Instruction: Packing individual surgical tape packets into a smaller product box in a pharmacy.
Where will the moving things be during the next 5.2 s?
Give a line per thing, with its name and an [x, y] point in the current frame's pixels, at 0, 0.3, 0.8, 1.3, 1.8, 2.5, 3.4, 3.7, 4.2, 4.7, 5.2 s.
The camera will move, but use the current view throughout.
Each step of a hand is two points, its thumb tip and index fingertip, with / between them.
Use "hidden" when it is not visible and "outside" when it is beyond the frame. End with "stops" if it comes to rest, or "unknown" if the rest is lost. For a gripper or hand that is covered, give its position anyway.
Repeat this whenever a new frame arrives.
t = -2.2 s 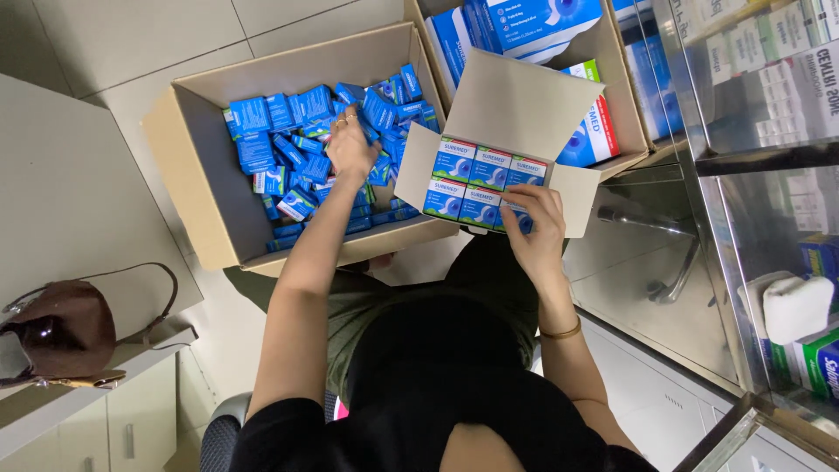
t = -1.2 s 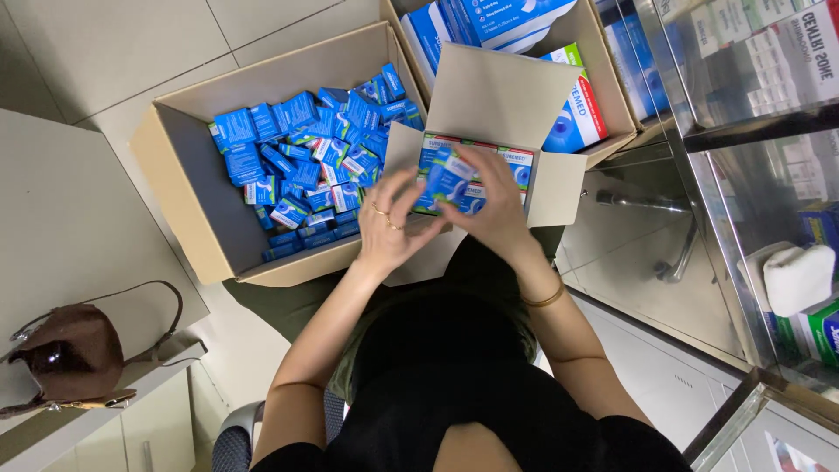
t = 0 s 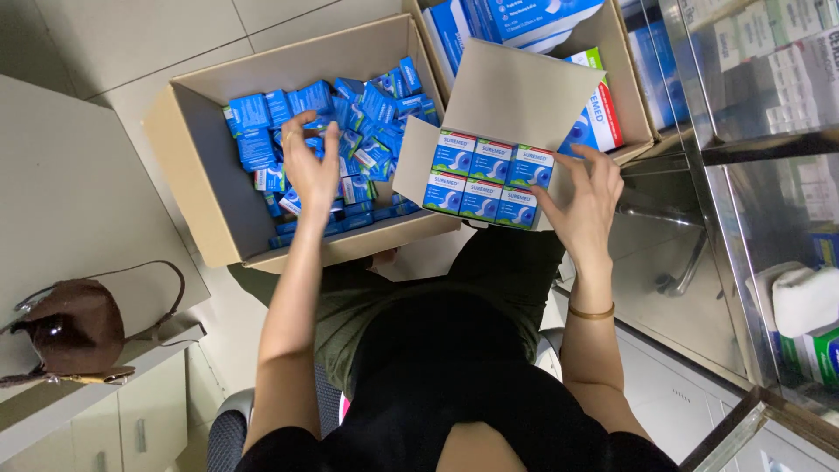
small blue surgical tape packet: hidden hidden [368, 159] [366, 147] [454, 191] [481, 165] [497, 157] stops
small blue surgical tape packet: hidden hidden [376, 159] [380, 144] [486, 194] [568, 191] [527, 200] [503, 208] [457, 189] [457, 175] [464, 150]
left hand: [327, 125]/[307, 114] [378, 171]/[346, 145] [379, 179]/[371, 156] [356, 169]/[346, 136] [471, 232]/[477, 184] [463, 190]/[478, 159] [502, 237]/[527, 173] [484, 231]/[501, 176] [432, 184]/[409, 139] [411, 170]/[398, 136] [414, 163]/[395, 136]
right hand: [532, 191]/[556, 158] [535, 190]/[555, 161] [533, 194]/[551, 165] [478, 203]/[474, 177] [500, 206]/[502, 168] [569, 203]/[606, 175] [528, 208]/[559, 168] [499, 230]/[533, 169] [456, 211]/[460, 163] [457, 194]/[458, 152] [456, 178]/[465, 143]

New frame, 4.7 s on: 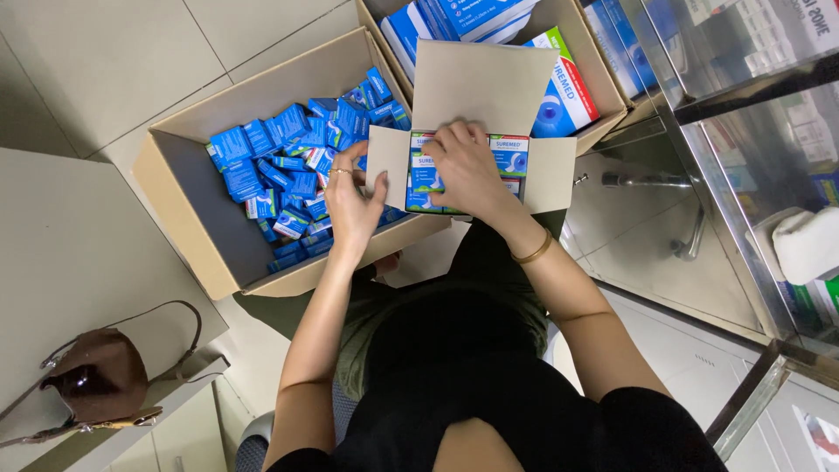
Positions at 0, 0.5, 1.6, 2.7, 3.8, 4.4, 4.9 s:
small blue surgical tape packet: [431, 174] [433, 149] [427, 151] stops
small blue surgical tape packet: hidden hidden [231, 171] [451, 198] [464, 198] [494, 198] [495, 198]
left hand: [383, 176]/[364, 144] [384, 169]/[361, 145] [255, 177]/[215, 155] [382, 186]/[374, 165] [376, 187]/[370, 173] [328, 209]/[308, 188] [324, 229]/[323, 207]
right hand: [432, 194]/[426, 152] [428, 178]/[430, 143] [449, 206]/[452, 179] [444, 223]/[440, 173] [461, 221]/[474, 196] [464, 213]/[469, 183] [461, 215]/[465, 189]

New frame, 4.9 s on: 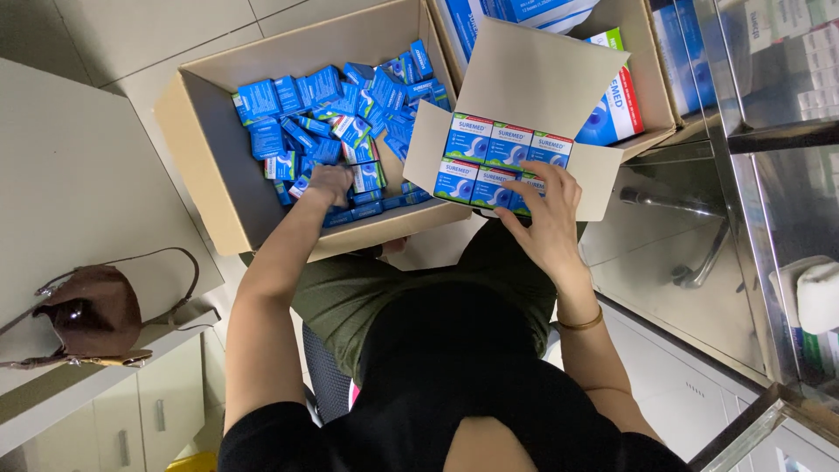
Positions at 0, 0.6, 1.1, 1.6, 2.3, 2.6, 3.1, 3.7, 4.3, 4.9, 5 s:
small blue surgical tape packet: hidden hidden hidden [396, 147] [341, 107] [436, 144] [488, 193] [493, 195] stops
left hand: [344, 205]/[346, 183] [370, 203]/[367, 180] [403, 165]/[400, 140] [418, 164]/[406, 151] [347, 117]/[342, 111] [440, 166]/[418, 127] [482, 192]/[471, 168] [480, 189]/[474, 173] [369, 96]/[360, 81] [388, 113]/[371, 65] [382, 113]/[364, 65]
right hand: [499, 213]/[507, 187] [501, 213]/[510, 189] [507, 212]/[515, 188] [511, 213]/[518, 190] [478, 211]/[482, 185] [505, 200]/[513, 174] [539, 198]/[550, 176] stops

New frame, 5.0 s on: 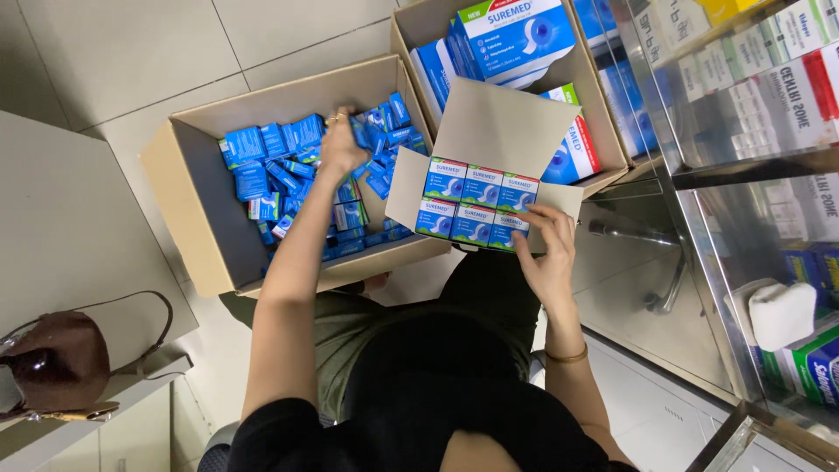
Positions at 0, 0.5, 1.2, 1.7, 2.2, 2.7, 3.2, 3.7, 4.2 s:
small blue surgical tape packet: [351, 131] [402, 187] [445, 225] [444, 220] hidden hidden hidden hidden hidden
left hand: [368, 154]/[351, 110] [393, 210]/[396, 162] [435, 246]/[445, 207] [429, 222]/[418, 192] [436, 205]/[422, 175] [429, 231]/[418, 223] [464, 242]/[470, 258] [465, 246]/[467, 266] [484, 248]/[486, 262]
right hand: [516, 233]/[521, 215] [492, 236]/[497, 217] [501, 239]/[508, 219] [568, 225]/[574, 214] [536, 214]/[560, 184] [533, 240]/[555, 192] [510, 255]/[518, 223] [507, 258]/[510, 233] [509, 257]/[513, 235]

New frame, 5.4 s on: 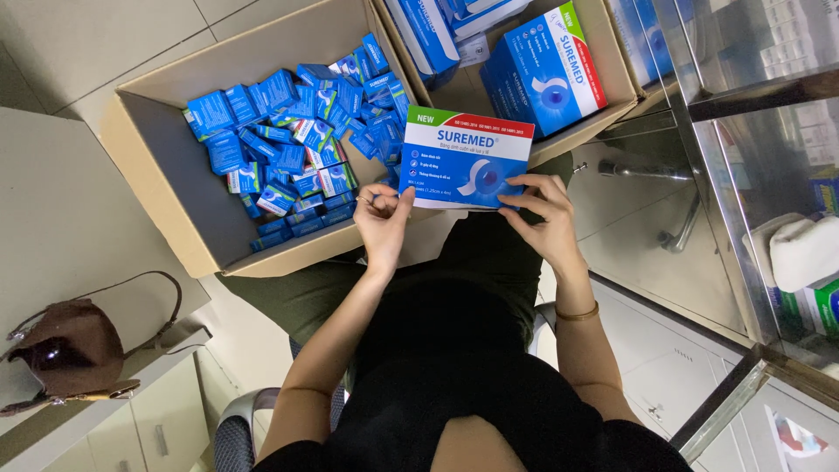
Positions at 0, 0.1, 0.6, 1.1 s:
right hand: [502, 212]/[500, 197] [500, 212]/[500, 197] [498, 209]/[496, 195] [481, 196]/[482, 169]

